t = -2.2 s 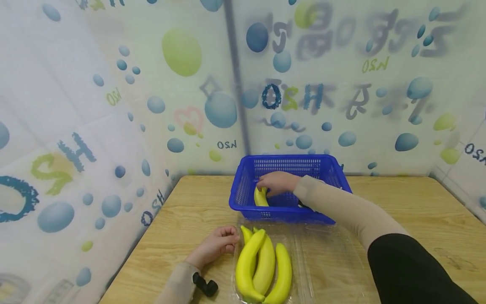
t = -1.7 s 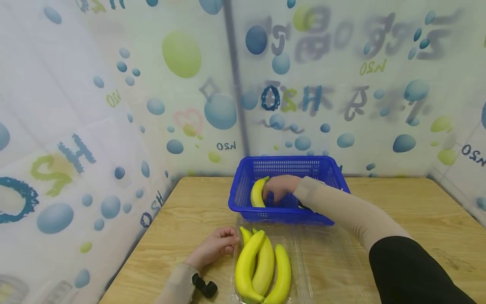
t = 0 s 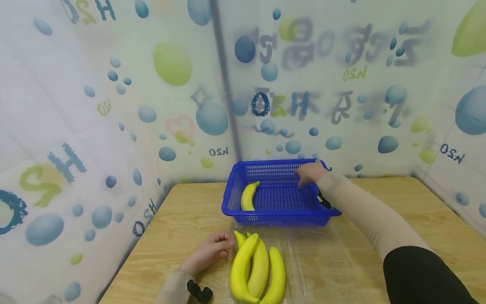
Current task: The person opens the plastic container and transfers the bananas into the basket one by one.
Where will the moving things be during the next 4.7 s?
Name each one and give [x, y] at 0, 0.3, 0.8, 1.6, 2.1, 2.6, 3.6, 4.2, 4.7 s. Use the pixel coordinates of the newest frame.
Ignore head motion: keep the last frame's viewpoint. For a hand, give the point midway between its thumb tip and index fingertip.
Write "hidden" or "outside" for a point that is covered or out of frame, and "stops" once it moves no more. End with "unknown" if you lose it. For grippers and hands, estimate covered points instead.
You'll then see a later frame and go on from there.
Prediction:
right hand: [293, 181] [291, 181] [277, 180] [250, 222] [239, 252] [236, 269] [235, 268] stops

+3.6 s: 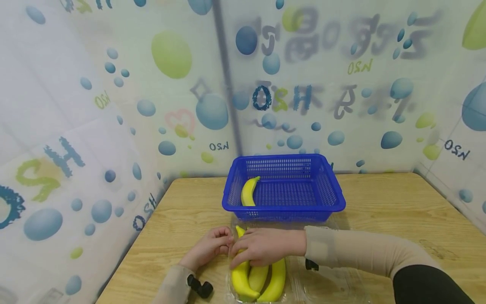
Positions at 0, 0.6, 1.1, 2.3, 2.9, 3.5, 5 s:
slender curved yellow banana: [239, 269] [240, 269] [241, 267] [241, 259] [241, 252] [247, 229] [253, 183]
right hand: [235, 264] [236, 264] [236, 261] [234, 251] [235, 244] [244, 225] [250, 181]

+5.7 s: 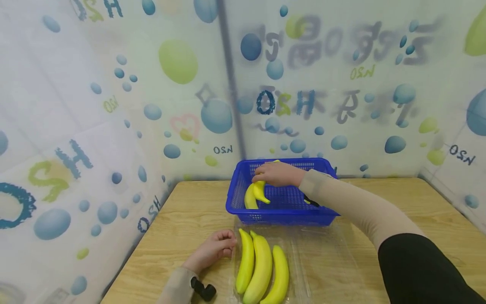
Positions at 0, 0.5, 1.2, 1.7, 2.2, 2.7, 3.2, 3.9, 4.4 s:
slender curved yellow banana: [259, 185] [261, 188] [261, 193] [262, 199] [264, 199] [264, 199] [263, 198] stops
right hand: [254, 182] [256, 186] [256, 192] [257, 195] [260, 197] [269, 198] [273, 204] [270, 202] [266, 190]

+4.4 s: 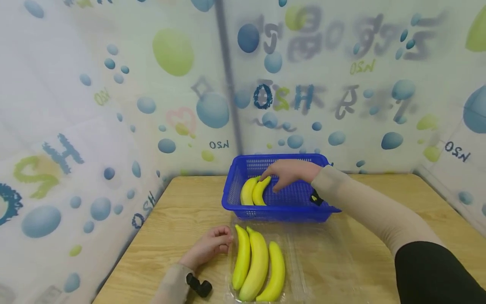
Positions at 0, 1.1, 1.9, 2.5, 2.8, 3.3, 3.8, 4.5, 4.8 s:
right hand: [262, 187] [249, 265] [252, 274] [253, 271] [254, 271] [254, 267] [252, 263] [254, 258] [253, 257]

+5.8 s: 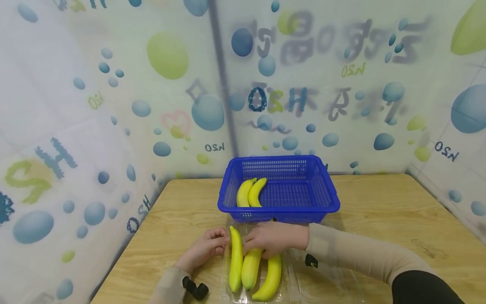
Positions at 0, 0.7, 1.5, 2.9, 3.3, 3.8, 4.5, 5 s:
large pale yellow banana: [253, 255] [251, 255] [250, 254] [249, 256] [249, 255] [251, 251] [253, 241] [252, 234]
right hand: [248, 254] [246, 253] [245, 251] [244, 254] [244, 251] [245, 247] [247, 239] [247, 230]

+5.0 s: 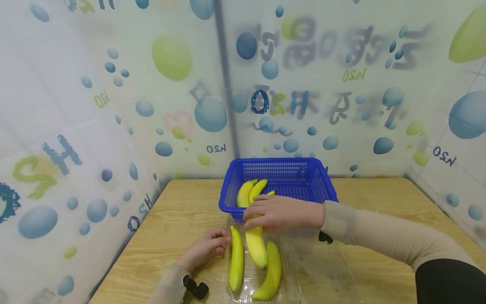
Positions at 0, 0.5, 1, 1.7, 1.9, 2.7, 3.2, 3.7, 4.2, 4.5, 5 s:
large pale yellow banana: [254, 233] [255, 224] [256, 215] [258, 201] [259, 198] [262, 188] [264, 186] [266, 186] [269, 187] [270, 190] [268, 194]
right hand: [249, 229] [250, 220] [250, 213] [254, 200] [254, 197] [256, 186] [259, 184] [260, 184] [263, 183] [262, 184] [260, 190]

